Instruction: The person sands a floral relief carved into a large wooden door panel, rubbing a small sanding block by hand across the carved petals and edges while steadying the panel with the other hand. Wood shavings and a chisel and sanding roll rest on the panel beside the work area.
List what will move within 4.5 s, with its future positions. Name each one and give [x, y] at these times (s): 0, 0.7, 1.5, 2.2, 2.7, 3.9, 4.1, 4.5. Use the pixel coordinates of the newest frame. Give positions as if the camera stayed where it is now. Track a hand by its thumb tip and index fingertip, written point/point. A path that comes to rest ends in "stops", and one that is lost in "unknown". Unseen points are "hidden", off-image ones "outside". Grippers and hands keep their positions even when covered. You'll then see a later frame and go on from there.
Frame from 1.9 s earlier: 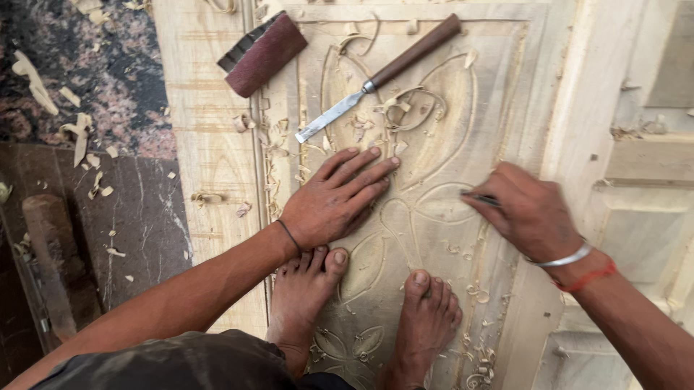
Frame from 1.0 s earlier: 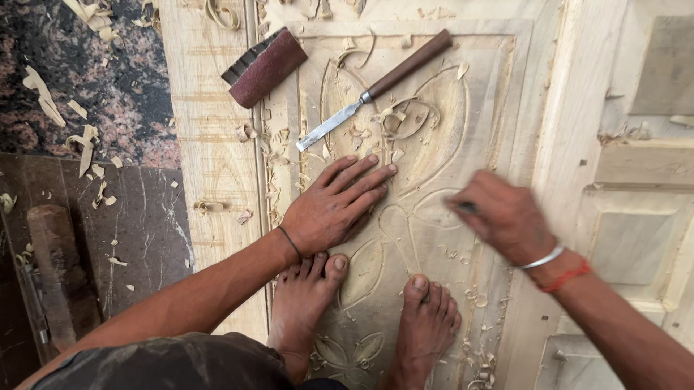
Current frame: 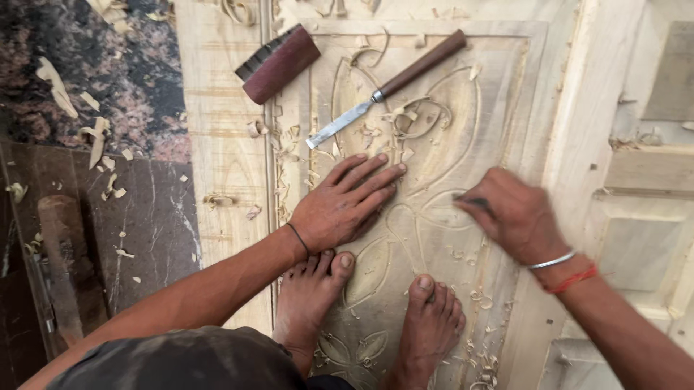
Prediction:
small folded maroon sandpaper piece: [471, 200] [488, 199] [493, 204] [482, 221] [439, 226] [431, 214] [465, 213] [445, 206]
right hand: [442, 205]/[460, 198] [477, 209]/[494, 206] [470, 213]/[486, 207] [478, 233]/[475, 222] [476, 235]/[460, 223] [464, 226]/[450, 212] [469, 221]/[455, 212] [475, 222]/[466, 203]

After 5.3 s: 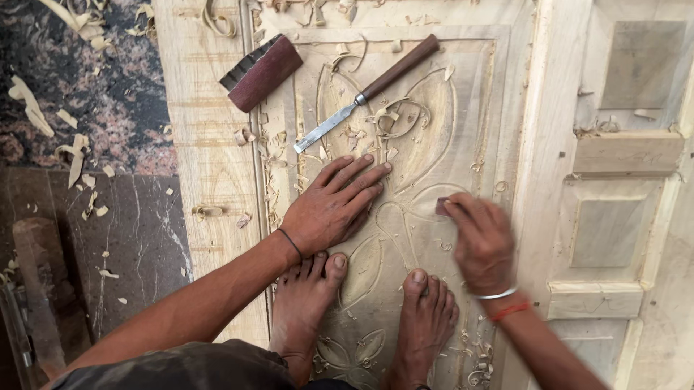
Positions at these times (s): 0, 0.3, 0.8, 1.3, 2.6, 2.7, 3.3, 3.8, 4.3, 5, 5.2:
small folded maroon sandpaper piece: [444, 206] [447, 203] [446, 206] [417, 207] [428, 207] [457, 210] [454, 208] [426, 204] [455, 209] [436, 208] [458, 207]
right hand: [455, 213]/[445, 201] [455, 207]/[448, 195] [448, 218]/[435, 207] [450, 219]/[438, 203] [458, 221]/[438, 200] [474, 219]/[450, 203] [465, 223]/[443, 211] [466, 224]/[448, 204] [470, 222]/[449, 203] [455, 212]/[431, 207] [477, 219]/[449, 204]

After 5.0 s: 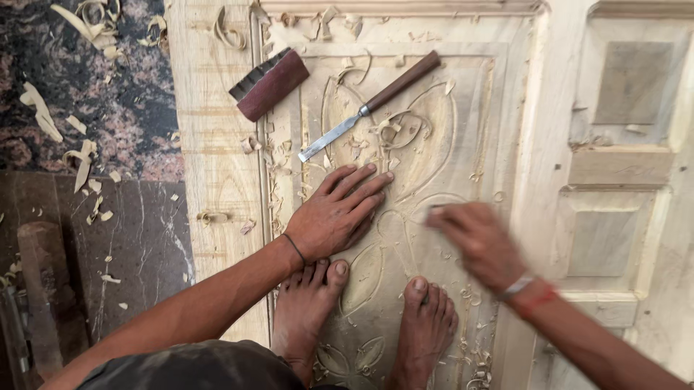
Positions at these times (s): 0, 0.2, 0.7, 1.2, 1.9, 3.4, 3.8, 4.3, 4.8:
small folded maroon sandpaper piece: [435, 217] [456, 216] [432, 211] [453, 212] [430, 223] [502, 179] [382, 217] [406, 209] [454, 224]
left hand: [370, 217]/[379, 194] [370, 217]/[380, 194] [369, 215]/[380, 191] [368, 214]/[378, 191] [370, 215]/[380, 192] [408, 217]/[410, 194] [385, 216]/[395, 205] [404, 217]/[410, 198] [410, 252]/[423, 233]
right hand: [454, 221]/[431, 215] [475, 228]/[448, 213] [471, 232]/[450, 210] [460, 221]/[441, 214] [460, 226]/[429, 222] [503, 188]/[496, 178] [385, 266]/[385, 239] [468, 223]/[467, 198] [459, 235]/[454, 214]

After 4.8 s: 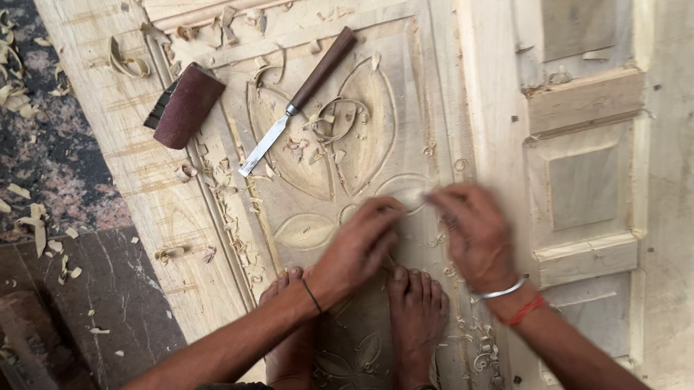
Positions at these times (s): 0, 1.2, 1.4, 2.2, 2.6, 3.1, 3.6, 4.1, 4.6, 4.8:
left hand: [396, 237]/[405, 215] [372, 236]/[379, 217] [376, 235]/[381, 218] [375, 232]/[379, 215] [375, 233]/[380, 217] [378, 231]/[381, 215] stops
right hand: [440, 209]/[430, 189] [449, 212]/[436, 187] [449, 211]/[437, 186] [455, 210]/[440, 188] [443, 204]/[426, 180] [440, 203]/[427, 184] stops

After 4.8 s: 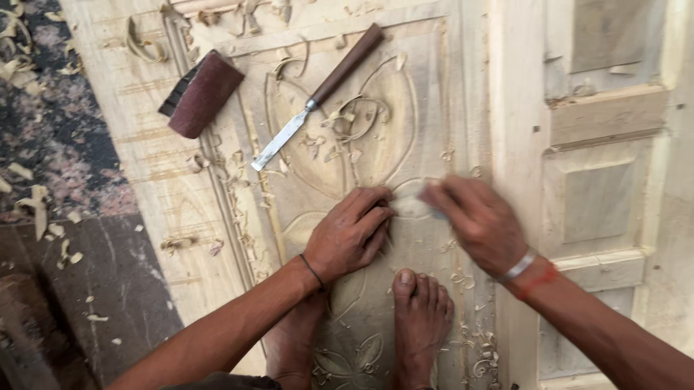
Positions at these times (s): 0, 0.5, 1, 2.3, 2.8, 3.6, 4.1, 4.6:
small folded maroon sandpaper piece: [429, 197] [441, 194] [460, 198] [411, 199] [417, 193] [413, 201] [417, 191] [410, 195]
left hand: [381, 229]/[387, 212] [383, 224]/[388, 212] [385, 215]/[387, 204] [415, 203]/[403, 199] [425, 192]/[412, 195] [427, 191]/[415, 193] [423, 190]/[405, 197] [423, 191]/[413, 194]
right hand: [444, 208]/[437, 183] [440, 204]/[435, 181] [468, 211]/[460, 189] [511, 175]/[508, 160] [506, 173]/[505, 160] stops

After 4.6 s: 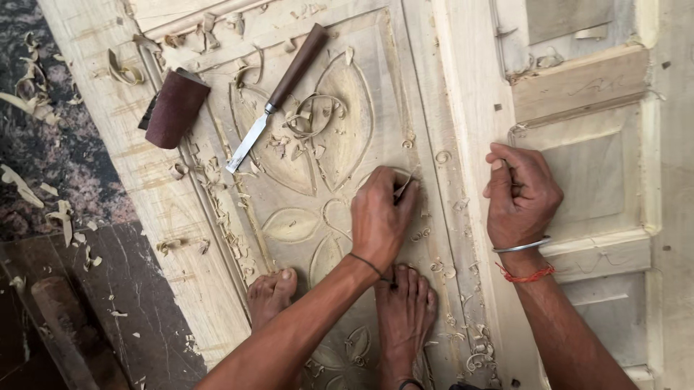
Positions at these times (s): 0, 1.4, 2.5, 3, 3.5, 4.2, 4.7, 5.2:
small folded maroon sandpaper piece: [402, 188] [409, 177] [326, 171] [325, 162] [376, 183] [386, 175] [377, 184] [396, 142]
left hand: [415, 183]/[405, 187] [417, 181]/[399, 185] [331, 178]/[330, 170] [335, 168]/[322, 167] [373, 190]/[359, 190] [369, 187]/[364, 188] [382, 182]/[371, 182] [386, 161]/[374, 165]
right hand: [498, 159]/[493, 148] [501, 157]/[496, 144] [504, 153]/[498, 140] [513, 153]/[507, 140] [528, 162]/[519, 151] [531, 168]/[518, 154] [524, 167]/[512, 157] [522, 168]/[510, 153]

